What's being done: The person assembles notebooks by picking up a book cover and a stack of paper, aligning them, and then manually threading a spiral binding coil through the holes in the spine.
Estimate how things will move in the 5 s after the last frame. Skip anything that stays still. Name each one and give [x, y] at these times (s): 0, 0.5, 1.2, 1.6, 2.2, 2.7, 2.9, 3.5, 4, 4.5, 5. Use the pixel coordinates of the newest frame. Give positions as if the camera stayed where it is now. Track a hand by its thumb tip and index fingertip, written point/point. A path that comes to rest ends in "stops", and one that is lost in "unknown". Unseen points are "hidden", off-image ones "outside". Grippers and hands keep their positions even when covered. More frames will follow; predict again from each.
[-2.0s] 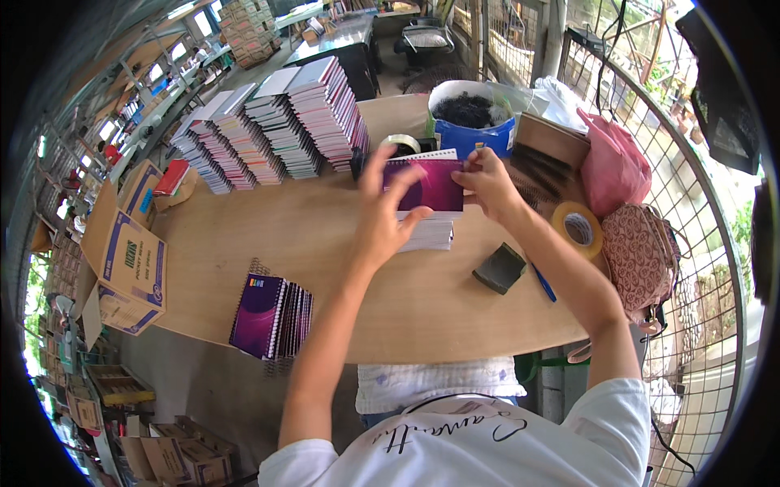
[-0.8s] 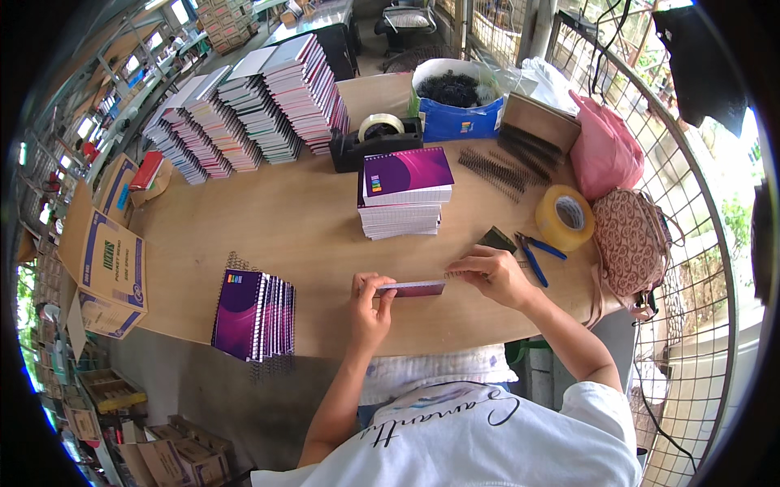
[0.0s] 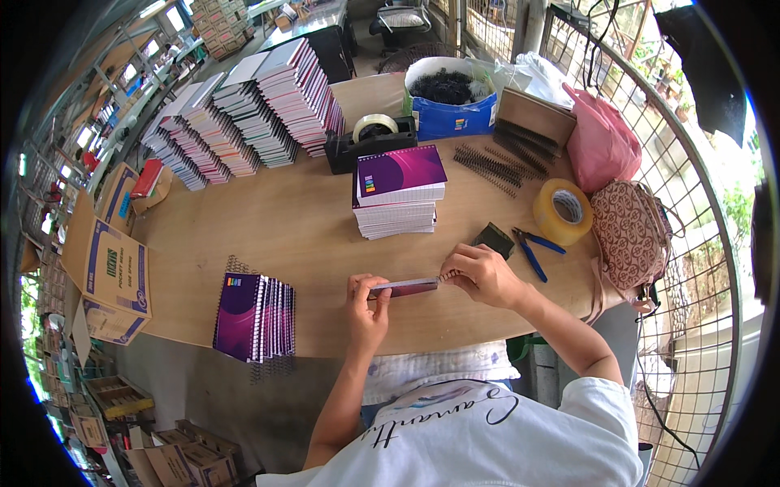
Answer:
purple notebook: [402, 289] [402, 292] [407, 293] [408, 293] [408, 295] [411, 294] [412, 292] [424, 297] [427, 307] [435, 299] [425, 311]
black spiral coil: [466, 276] [467, 282] [480, 275] [477, 280] [476, 292] [469, 292] [467, 296] [461, 305] [455, 314] [449, 289] [438, 298]
dark green curved pad: [492, 241] [492, 241] [492, 241] [492, 241] [492, 241] [454, 265] [463, 247] [447, 283] [444, 272] [421, 268] [423, 274]
blue-handled cutters: [533, 247] [533, 247] [533, 247] [533, 247] [533, 247] [533, 247] [533, 247] [533, 247] [533, 247] [533, 247] [505, 249]
left hand: [390, 287]/[384, 283] [401, 291]/[380, 285] [406, 294]/[385, 288] [407, 295]/[386, 289] [409, 295]/[388, 291] [418, 294]/[388, 282] [418, 293]/[387, 281] [430, 297]/[401, 283] [391, 295]/[375, 276] [398, 289]/[379, 268] [392, 295]/[360, 253]
right hand: [450, 281]/[448, 275] [446, 290]/[445, 279] [448, 291]/[443, 281] [447, 291]/[447, 276] [438, 299]/[439, 279] [457, 274]/[448, 269] [465, 259]/[454, 262] [448, 283]/[444, 278] [436, 277]/[430, 276] [420, 278]/[417, 263] [512, 259]/[515, 235]

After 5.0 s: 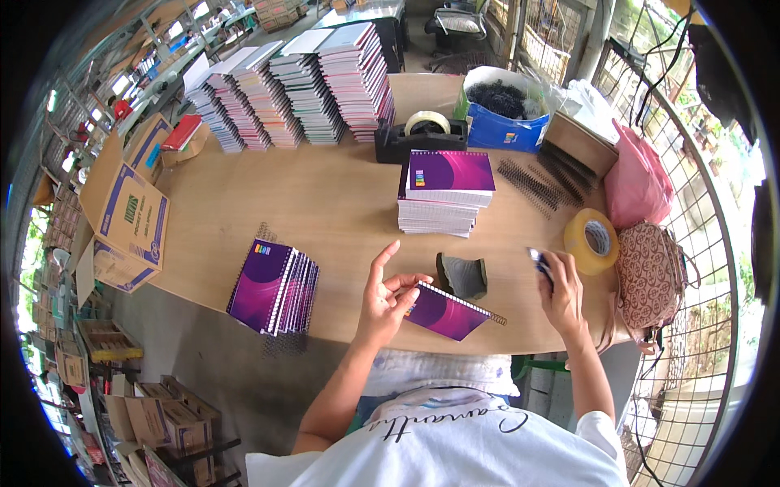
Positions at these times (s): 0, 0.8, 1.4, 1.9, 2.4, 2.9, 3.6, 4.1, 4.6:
purple notebook: [447, 313] [442, 317] [449, 324] [256, 281] stops
purple notebook: [451, 172] [451, 172] [451, 172] [451, 172] [451, 172] [455, 169] [456, 168] [455, 166] [452, 200]
black spiral coil: [462, 302] [462, 306] [470, 312] [235, 266] [244, 262] stops
dark green curved pad: [462, 275] [462, 275] [462, 275] [462, 275] [515, 267] [533, 262] [548, 261] stops
blue-handled cutters: [542, 265] [492, 269] [465, 297] [527, 275] [570, 276] stops
left hand: [419, 291]/[395, 244] [422, 289]/[393, 240] [427, 295]/[393, 244] [226, 306]/[213, 285] [373, 289]/[370, 249] [455, 197]/[467, 172] [451, 194]/[467, 175] [449, 175]/[464, 160] [411, 194]/[368, 140]
right hand: [538, 278]/[545, 255] [486, 285]/[476, 262] [474, 307]/[470, 289] [530, 281]/[534, 263] [511, 289]/[511, 264] [516, 300]/[521, 263] [529, 165]/[523, 168] [476, 137]/[480, 151] [500, 220]/[518, 199]

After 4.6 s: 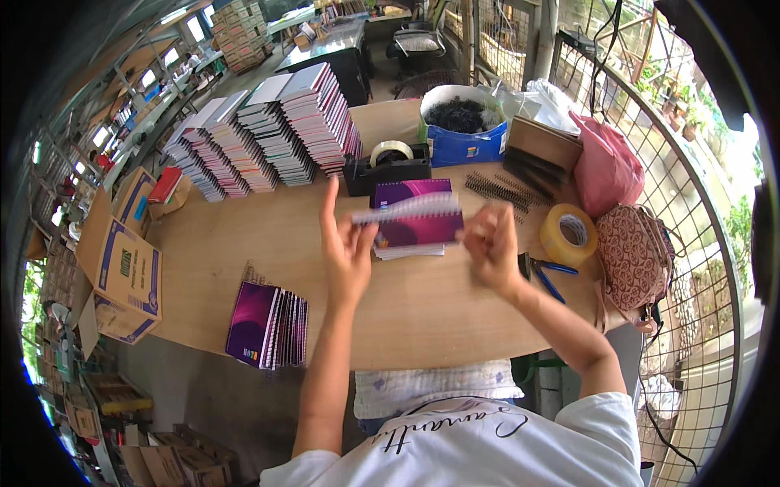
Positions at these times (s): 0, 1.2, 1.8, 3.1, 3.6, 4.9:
purple notebook: [414, 224] [419, 318] [418, 319] [424, 317] [441, 321] [429, 331]
black spiral coil: hidden [477, 301] [479, 308] [485, 325] [478, 321] [442, 322]
dark green curved pad: [523, 265] [523, 265] [523, 265] [466, 303] [462, 293] [434, 313]
left hand: [377, 225]/[330, 182] [401, 311]/[402, 307] [402, 313]/[402, 310] [428, 316]/[406, 302] [441, 319]/[418, 303] [405, 313]/[377, 275]
right hand: [466, 234]/[479, 211] [469, 305]/[459, 293] [463, 318]/[457, 305] [482, 314]/[461, 311] [476, 301]/[457, 299] [540, 287]/[549, 261]

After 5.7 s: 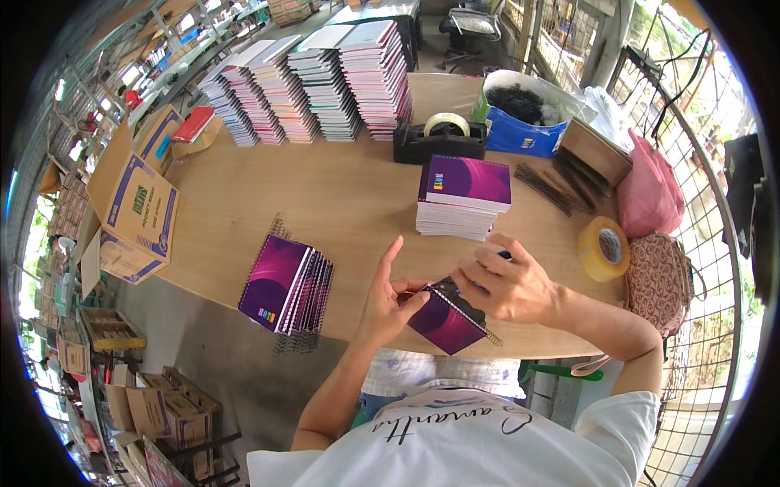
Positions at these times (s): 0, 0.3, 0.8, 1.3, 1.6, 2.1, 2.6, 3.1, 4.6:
purple notebook: [445, 320] [430, 315] [286, 283] [279, 276] [267, 278] stops
purple notebook: [469, 180] [469, 180] [469, 180] [469, 180] [469, 180] [472, 180] [473, 179] [472, 167] [452, 272]
black spiral coil: [464, 313] [443, 303] [365, 295] [302, 286] [287, 291] stops
dark green curved pad: [461, 296] [461, 296] [461, 296] [461, 296] [461, 296] [512, 273] [476, 277] [437, 280] [537, 279]
blue-handled cutters: [485, 267] [499, 260] [541, 281] [562, 283] stops
left hand: [427, 294]/[398, 240] [396, 300]/[399, 284] [310, 251]/[318, 253] [227, 245]/[270, 232] [197, 263]/[213, 241] [466, 210]/[488, 182] [460, 201]/[480, 183] [466, 172]/[476, 163] [433, 269]/[439, 260]
right hand: [476, 291]/[464, 277] [505, 277]/[506, 256] [542, 289]/[548, 267] [305, 258]/[336, 214] [331, 288]/[364, 225] [504, 295]/[519, 266] [399, 333]/[402, 260] [444, 303]/[427, 275] [487, 265]/[489, 257]

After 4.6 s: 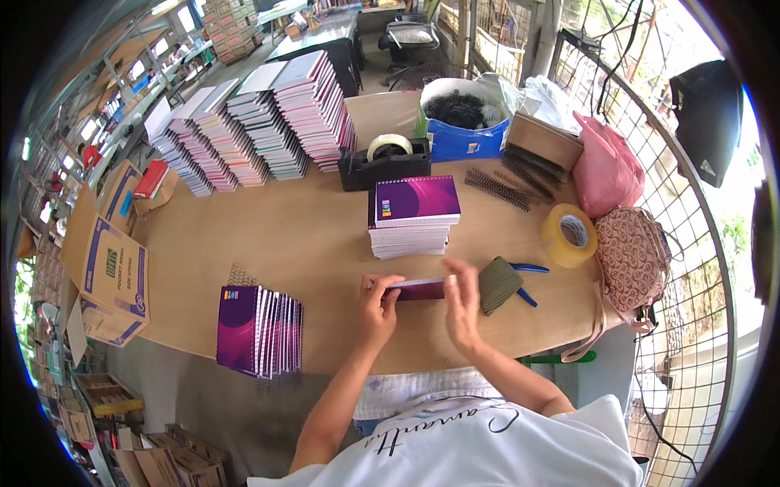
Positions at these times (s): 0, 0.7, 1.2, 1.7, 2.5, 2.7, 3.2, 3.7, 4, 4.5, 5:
purple notebook: [414, 290] [411, 298] [414, 312] [414, 318] [415, 325] [418, 320] [423, 322] [433, 321] [436, 321] [435, 323] [442, 320]
black spiral coil: hidden [490, 196] [477, 302] [479, 307] [485, 319] [485, 315] [491, 325] [482, 330] [474, 329] [465, 326] [455, 313]
dark green curved pad: [498, 284] [498, 284] [498, 284] [498, 284] [485, 272] [487, 268] [469, 304] [465, 310] [458, 299] [449, 303] [427, 292]
left hand: [396, 290]/[399, 280] [400, 293]/[395, 289] [402, 304]/[399, 302] [405, 314]/[399, 310] [402, 322]/[398, 319] [408, 318]/[402, 314] [423, 319]/[401, 310] [436, 318]/[411, 306] [440, 321]/[413, 307] [407, 317]/[385, 291] [411, 312]/[387, 284]
right hand: [447, 277]/[448, 268] [497, 212]/[477, 197] [465, 303]/[457, 299] [458, 318]/[460, 306] [471, 300]/[482, 247] [477, 291]/[493, 258] [468, 318]/[456, 304] [471, 311]/[452, 305] [464, 303]/[460, 303] [457, 302]/[447, 298] [429, 300]/[427, 288]

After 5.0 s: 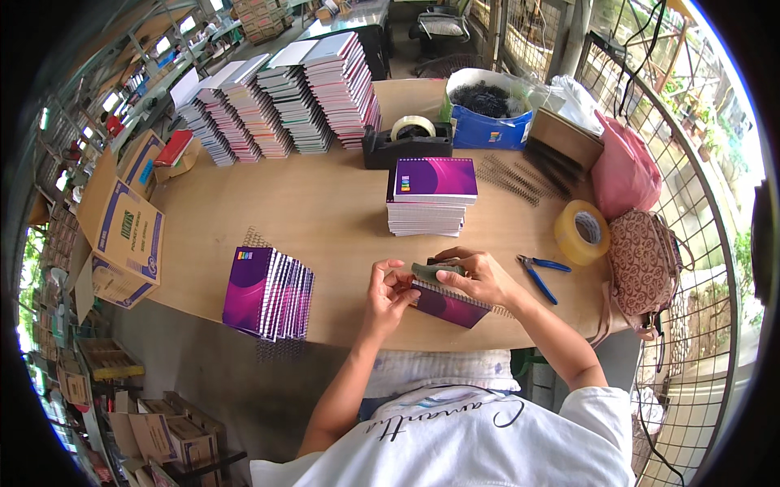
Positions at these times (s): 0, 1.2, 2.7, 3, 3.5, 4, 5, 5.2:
purple notebook: [450, 303] [421, 319] [248, 289] stops
purple notebook: [435, 178] [435, 178] [435, 178] [436, 179] [438, 177] [438, 176] [428, 279] [429, 279]
black spiral coil: [463, 297] [440, 307] [235, 270] stops
dark green curved pad: [438, 272] [418, 287] [450, 278] [511, 260] [520, 252] stops
blue-handled cutters: [539, 272] [406, 289] [545, 276] stops
left hand: [420, 291]/[399, 262] [396, 298]/[355, 253] [428, 216]/[426, 181] [433, 201]/[444, 182] [429, 200]/[441, 186] [427, 193]/[443, 182] [409, 282]/[410, 259] [416, 282]/[412, 271]
right hand: [439, 279]/[438, 269] [436, 295]/[430, 279] [449, 302]/[448, 271] [501, 288]/[504, 259] [503, 278]/[507, 238] [493, 231]/[496, 200] [500, 182]/[497, 173] [502, 187]/[492, 171]

